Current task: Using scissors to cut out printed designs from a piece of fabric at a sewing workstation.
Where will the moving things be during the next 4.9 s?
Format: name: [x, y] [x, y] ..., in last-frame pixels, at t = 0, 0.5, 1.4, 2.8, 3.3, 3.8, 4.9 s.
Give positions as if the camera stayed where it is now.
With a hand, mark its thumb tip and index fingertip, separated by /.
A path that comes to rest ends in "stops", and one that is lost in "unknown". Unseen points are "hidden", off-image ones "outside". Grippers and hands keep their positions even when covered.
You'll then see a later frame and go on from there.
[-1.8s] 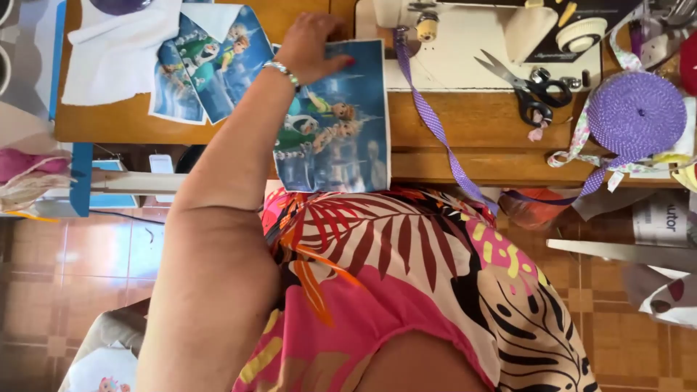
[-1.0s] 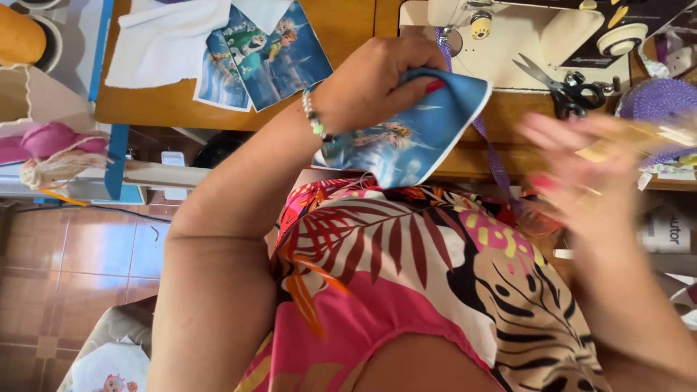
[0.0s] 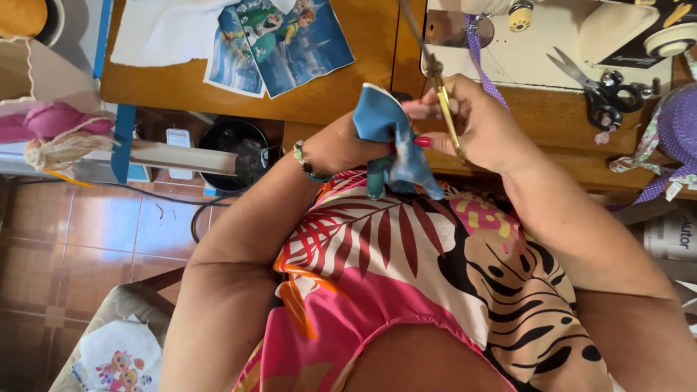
blue cartoon-print fabric piece: [396, 144] [406, 146] [414, 136] [385, 128] stops
large gold-handled scissors: [436, 74] [437, 79] [451, 79] [468, 151] [472, 148] [471, 147] [469, 157]
left hand: [397, 146]/[401, 136] [409, 161]/[415, 145] [439, 152]/[432, 128] [404, 120]/[407, 113] [402, 117]/[405, 111] [400, 113]/[405, 107] [395, 104]/[392, 107]
right hand: [419, 145]/[426, 107] [420, 135]/[433, 104] [436, 141]/[452, 109] [473, 209]/[485, 160] [470, 206]/[488, 157] [468, 203]/[488, 155] [488, 208]/[473, 174]

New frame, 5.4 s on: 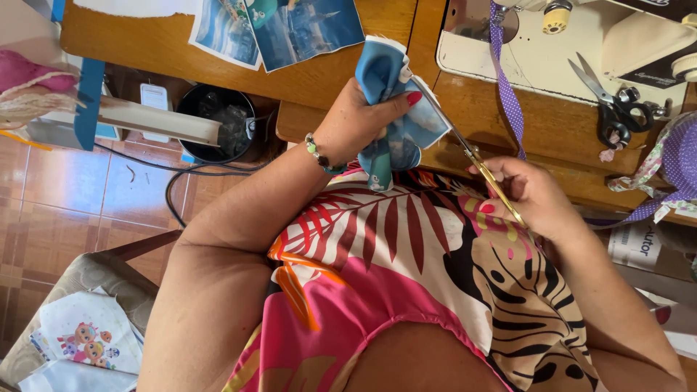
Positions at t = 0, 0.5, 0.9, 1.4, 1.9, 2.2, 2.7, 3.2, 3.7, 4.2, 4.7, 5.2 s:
large gold-handled scissors: [472, 155] [474, 156] [467, 148] [468, 149] [464, 145] [465, 146] [463, 146] [471, 151] [466, 149] [467, 147] [467, 149] [462, 142]
right hand: [484, 214]/[477, 169] [485, 208]/[478, 176] [477, 205]/[473, 165] [476, 202]/[475, 166] [467, 197]/[469, 156] [470, 200]/[471, 159] [464, 198]/[466, 159] [475, 202]/[476, 164] [472, 203]/[469, 160] [472, 198]/[469, 158] [470, 200]/[470, 161] [465, 196]/[465, 160]

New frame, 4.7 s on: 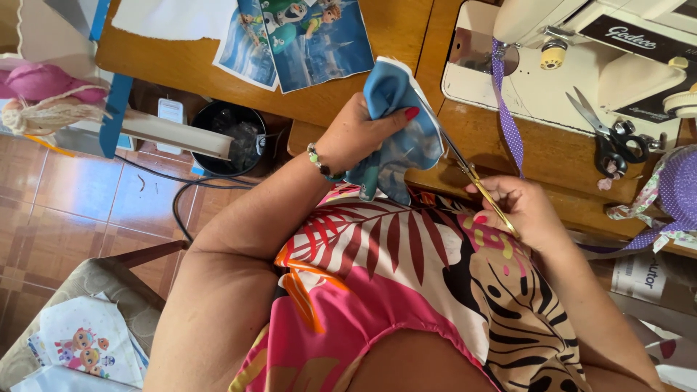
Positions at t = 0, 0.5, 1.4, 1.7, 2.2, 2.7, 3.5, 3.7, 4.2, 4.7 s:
blue cartoon-print fabric piece: [400, 133] [407, 136] [408, 143] [408, 141] [400, 138] [389, 135] [396, 142] [397, 143] [401, 142] [415, 137]
large gold-handled scissors: [469, 170] [465, 163] [462, 161] [463, 164] [472, 169] [485, 171] [486, 164] [487, 167] [487, 173] [483, 170]
left hand: [413, 111]/[413, 117] [412, 116]/[412, 125] [430, 121]/[415, 138] [431, 119]/[416, 135] [415, 121]/[412, 93] [378, 117]/[400, 83] [355, 124]/[347, 124] [360, 111]/[374, 104] [405, 116]/[402, 107] [436, 121]/[429, 119]
right hand: [471, 218]/[472, 182] [466, 214]/[467, 180] [460, 209]/[462, 174] [462, 212]/[465, 178] [473, 219]/[475, 183] [492, 219]/[486, 189] [491, 212]/[487, 184] [491, 212]/[487, 185] [493, 217]/[487, 191] [488, 214]/[482, 189]

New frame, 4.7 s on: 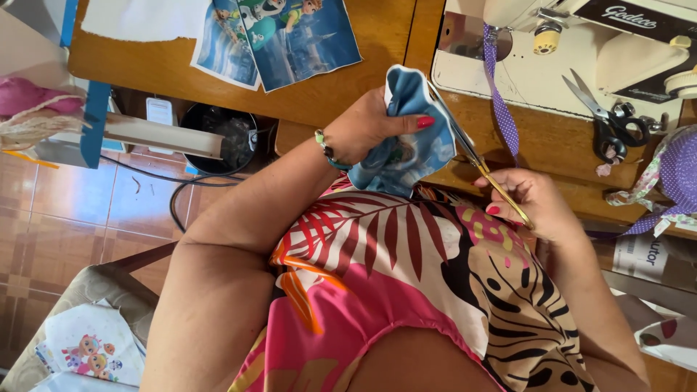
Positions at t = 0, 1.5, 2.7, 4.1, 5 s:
large gold-handled scissors: [479, 163] [467, 161] [460, 156] [456, 149] [455, 146]
left hand: [427, 119]/[421, 117] [421, 111]/[412, 110] [427, 119]/[418, 117] [413, 95]/[409, 100] [421, 103]/[415, 108]
right hand: [486, 209]/[479, 183] [468, 209]/[471, 174] [460, 206]/[462, 172] [456, 197]/[457, 162] [455, 195]/[456, 161]

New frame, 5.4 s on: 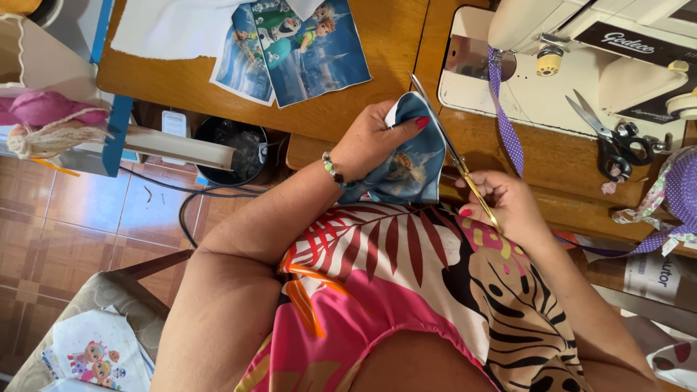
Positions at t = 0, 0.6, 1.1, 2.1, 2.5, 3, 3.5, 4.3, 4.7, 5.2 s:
left hand: [425, 120]/[419, 124] [435, 137]/[432, 137] [429, 132]/[426, 132] [401, 123]/[405, 124] [408, 120]/[410, 116] [419, 126]/[422, 126] [420, 123]/[425, 121] [406, 117]/[415, 118] [397, 105]/[406, 117] [397, 102]/[407, 116]

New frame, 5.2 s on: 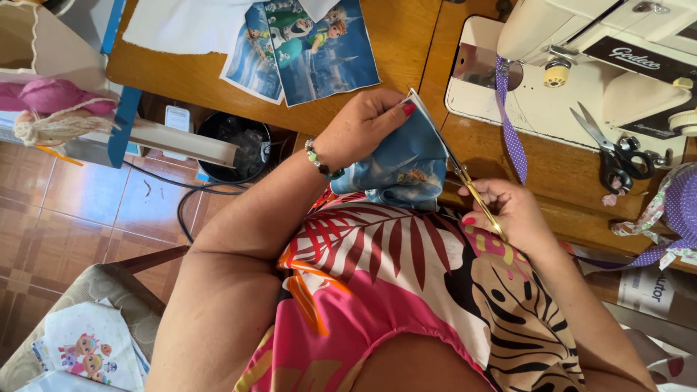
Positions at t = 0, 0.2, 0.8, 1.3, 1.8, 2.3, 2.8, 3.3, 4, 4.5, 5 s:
blue cartoon-print fabric piece: [401, 160] [402, 162] [406, 161] [405, 161] [404, 165] [406, 172] [404, 176] [418, 194] [411, 203] [412, 202] [405, 191]
large gold-handled scissors: [463, 174] [460, 169] [456, 164] [455, 164] [454, 163] [453, 164] [456, 163] [472, 162] [473, 194] [476, 197] [465, 179]
thin white fabric trimming: hidden hidden hidden hidden hidden hidden hidden hidden [411, 148] [378, 158] hidden
left hand: [407, 106]/[415, 121] [412, 107]/[419, 125] [412, 106]/[416, 122] [415, 109]/[419, 128] [415, 114]/[419, 131] [421, 121]/[422, 138] [419, 127]/[421, 145] [440, 159]/[446, 150] [392, 167]/[401, 141] [341, 150]/[331, 148] [190, 113]/[189, 114]
right hand: [463, 219]/[465, 187] [461, 221]/[461, 185] [453, 215]/[457, 182] [454, 214]/[456, 182] [453, 213]/[457, 183] [448, 213]/[451, 180] [453, 208]/[457, 179] [451, 208]/[462, 172] [463, 239]/[469, 211] [464, 241]/[468, 209] [457, 226]/[457, 194]

